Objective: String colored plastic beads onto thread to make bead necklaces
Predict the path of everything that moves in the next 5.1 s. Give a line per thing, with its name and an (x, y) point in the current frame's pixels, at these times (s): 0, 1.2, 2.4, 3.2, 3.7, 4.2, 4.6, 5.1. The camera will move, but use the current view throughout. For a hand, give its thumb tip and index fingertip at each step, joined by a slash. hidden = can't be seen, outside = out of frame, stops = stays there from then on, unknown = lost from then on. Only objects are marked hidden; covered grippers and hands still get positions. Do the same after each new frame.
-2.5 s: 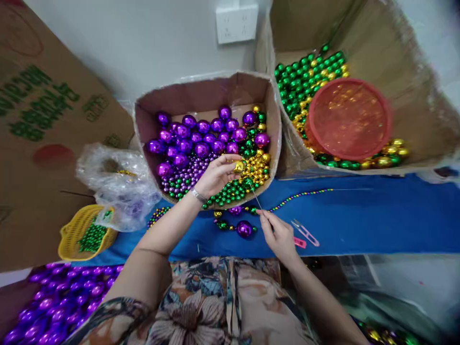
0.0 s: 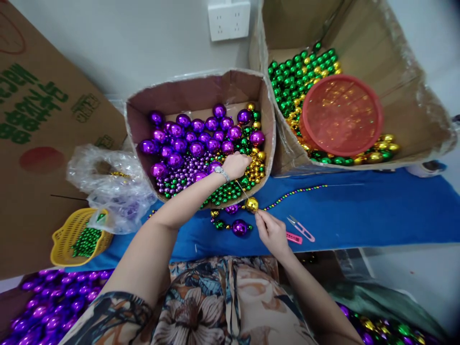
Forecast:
long beading needle: (244, 192) (224, 201) (227, 201) (241, 191) (241, 191) (236, 195) (238, 200) (239, 202)
medium gold bead: (252, 205) (234, 211) (236, 211) (250, 204) (249, 204) (245, 206) stops
small purple bead: hidden (194, 181) (210, 189) (244, 196) (244, 195) (239, 198) (238, 198) (239, 202)
medium green bead: hidden hidden hidden hidden (231, 166) (223, 177) (226, 188) (225, 193)
left hand: (243, 167)/(247, 166) (191, 182)/(194, 176) (208, 188)/(214, 184) (246, 154)/(248, 149) (229, 163)/(229, 160) (222, 176)/(220, 171) (230, 192)/(227, 181) (229, 198)/(224, 185)
right hand: (258, 217)/(252, 213) (242, 223)/(236, 219) (245, 222)/(239, 218) (256, 216)/(250, 212) (255, 216)/(250, 212) (251, 219)/(246, 214) (250, 217)/(247, 211) (254, 218)/(250, 217)

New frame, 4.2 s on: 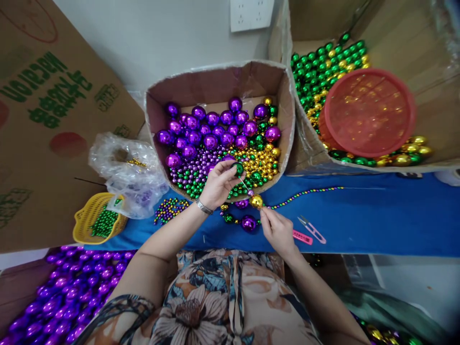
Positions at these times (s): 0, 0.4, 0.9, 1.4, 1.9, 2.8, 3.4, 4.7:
long beading needle: (248, 190) (250, 195) (251, 196) (252, 198) (251, 200) (248, 199) (264, 194) (256, 199)
medium gold bead: (257, 201) (256, 200) (257, 204) (257, 205) (256, 207) (253, 207) (267, 205) (262, 209)
small purple bead: (251, 193) (250, 193) (251, 196) (252, 198) (251, 201) (248, 201) (264, 196) (258, 202)
medium green bead: (238, 170) (241, 180) (239, 185) (240, 189) (239, 190) (240, 191) (263, 185) (253, 195)
left hand: (238, 168)/(235, 163) (245, 185)/(241, 174) (244, 191)/(239, 178) (246, 198)/(241, 182) (244, 194)/(240, 182) (247, 199)/(243, 184) (255, 166)/(259, 167) (248, 185)/(248, 182)
right hand: (263, 214)/(257, 208) (262, 212)/(259, 206) (266, 214)/(262, 212) (265, 214)/(261, 213) (265, 216)/(260, 214) (259, 217)/(257, 214) (270, 215)/(274, 205) (268, 217)/(268, 207)

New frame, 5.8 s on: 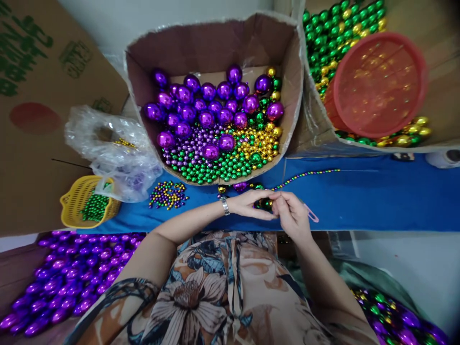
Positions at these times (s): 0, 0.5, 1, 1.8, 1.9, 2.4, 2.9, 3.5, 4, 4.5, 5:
long beading needle: (274, 196) (357, 170) (396, 176) (317, 199) (290, 198) (237, 195) (225, 197) (231, 203) (229, 202) (228, 196) (242, 187)
medium gold bead: hidden (250, 212) (251, 211) (220, 207) (216, 206) stops
medium green bead: (266, 203) (246, 202) (232, 202) stops
large purple bead: (211, 151) (211, 151) (211, 151) (211, 151) (211, 151) (205, 152) (198, 180) (205, 190) (210, 194) (225, 198) (248, 197)
left hand: (274, 219)/(278, 208) (247, 220)/(246, 213) (242, 215)/(242, 217) (221, 208)/(223, 199) (214, 188)/(218, 178) (211, 158)/(210, 140) (206, 191)/(198, 168) (205, 199)/(215, 189) (217, 204)/(214, 179) (226, 207)/(225, 180) (229, 165)/(231, 168)
right hand: (276, 201)/(267, 197) (343, 180)/(332, 182) (390, 178)/(376, 179) (325, 192)/(315, 185) (298, 193)/(293, 185) (242, 214)/(237, 204) (240, 221)/(234, 212) (247, 219)/(243, 210) (242, 216)/(238, 210) (241, 216)/(235, 211) (255, 211)/(251, 208)

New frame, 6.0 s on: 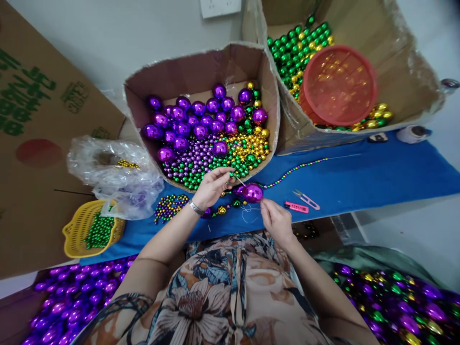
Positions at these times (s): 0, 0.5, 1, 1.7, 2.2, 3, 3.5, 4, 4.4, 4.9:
long beading needle: (245, 186) (246, 188) (257, 195) (261, 181) (250, 184) (249, 193) (252, 184) (247, 186) (250, 185) (247, 179)
large purple bead: (252, 194) (254, 195) (257, 195) (264, 199) stops
medium green bead: hidden hidden hidden (251, 159) (230, 171) (238, 183) (261, 193) (255, 193) (258, 193) (255, 188)
left hand: (232, 175)/(234, 170) (233, 179)/(235, 173) (251, 190)/(249, 189) (254, 165)/(255, 155) (230, 169)/(232, 163) (243, 186)/(242, 178) (235, 162)/(236, 159) (207, 169)/(209, 167) (210, 173)/(212, 170) (251, 186)/(246, 165)
right hand: (263, 205)/(257, 202) (265, 207)/(260, 204) (264, 204)/(262, 194) (269, 198)/(264, 194) (265, 200)/(261, 195) (261, 203)/(255, 199) (268, 202)/(263, 200) (263, 202)/(258, 200) (265, 202)/(260, 199) (261, 198)/(255, 197)

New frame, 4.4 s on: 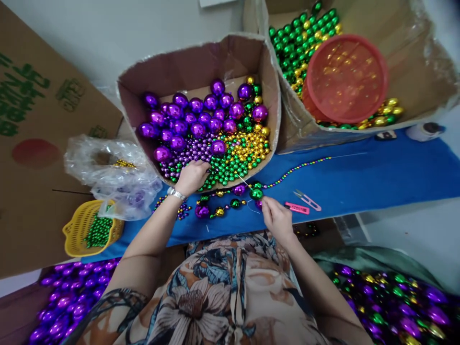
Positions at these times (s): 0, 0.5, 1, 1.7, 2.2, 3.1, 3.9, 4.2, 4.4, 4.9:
long beading needle: (249, 186) (245, 180) (264, 184) (267, 177) (252, 181) (245, 187) (239, 186) (240, 187) (241, 187) (244, 183)
medium gold bead: hidden hidden (266, 130) (265, 134) (235, 168) (253, 194) (250, 193) (249, 194) (249, 194) (254, 192)
small purple bead: hidden hidden hidden hidden hidden hidden (219, 172) (221, 173) (223, 174) (247, 184)
left hand: (208, 173)/(210, 170) (248, 188)/(244, 166) (236, 168)/(232, 160) (266, 140)/(268, 130) (234, 172)/(237, 161) (219, 172)/(219, 166) (219, 171)/(222, 168) (221, 172)/(224, 171) (223, 174)/(226, 174) (231, 170)/(231, 158)
right hand: (263, 203)/(258, 200) (260, 199)/(254, 198) (274, 198)/(270, 196) (278, 197)/(272, 192) (268, 199)/(262, 194) (262, 204)/(257, 200) (258, 203)/(253, 200) (258, 203)/(253, 200) (258, 203)/(252, 200) (261, 202)/(257, 198)

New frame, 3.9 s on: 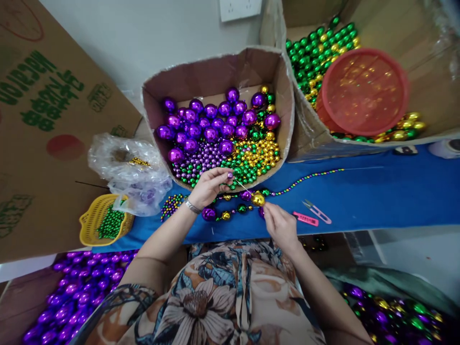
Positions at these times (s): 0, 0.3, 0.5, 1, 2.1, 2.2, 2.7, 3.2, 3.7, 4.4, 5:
long beading needle: (248, 192) (249, 192) (249, 192) (253, 189) (253, 190) (253, 190) (254, 191) (256, 194) (272, 190) (260, 191) (258, 192)
medium gold bead: (258, 199) (258, 200) (258, 200) (263, 198) (263, 198) (263, 198) (262, 197) (263, 201) (276, 201) (267, 204) (266, 205)
small purple bead: (230, 176) (232, 178) (234, 179) (255, 190) (255, 190) (255, 190) (254, 191) (256, 194) (273, 192) (262, 194) (259, 194)
medium green bead: hidden hidden hidden hidden (237, 175) (237, 176) (243, 183) (249, 186) (270, 182) (255, 185) (253, 186)
left hand: (230, 175)/(232, 172) (231, 176)/(234, 176) (234, 179)/(236, 178) (240, 175)/(241, 163) (235, 173)/(240, 168) (237, 176)/(241, 169) (244, 186)/(243, 177) (251, 187)/(249, 180) (260, 177)/(265, 174) (248, 168)/(250, 167) (245, 170)/(248, 170)
right hand: (266, 210)/(260, 207) (266, 210)/(261, 207) (266, 210)/(260, 206) (269, 209)/(265, 205) (270, 208)/(266, 204) (270, 208)/(265, 204) (271, 208)/(266, 203) (272, 210)/(269, 202) (279, 209)/(283, 201) (272, 211)/(275, 202) (272, 213)/(273, 204)

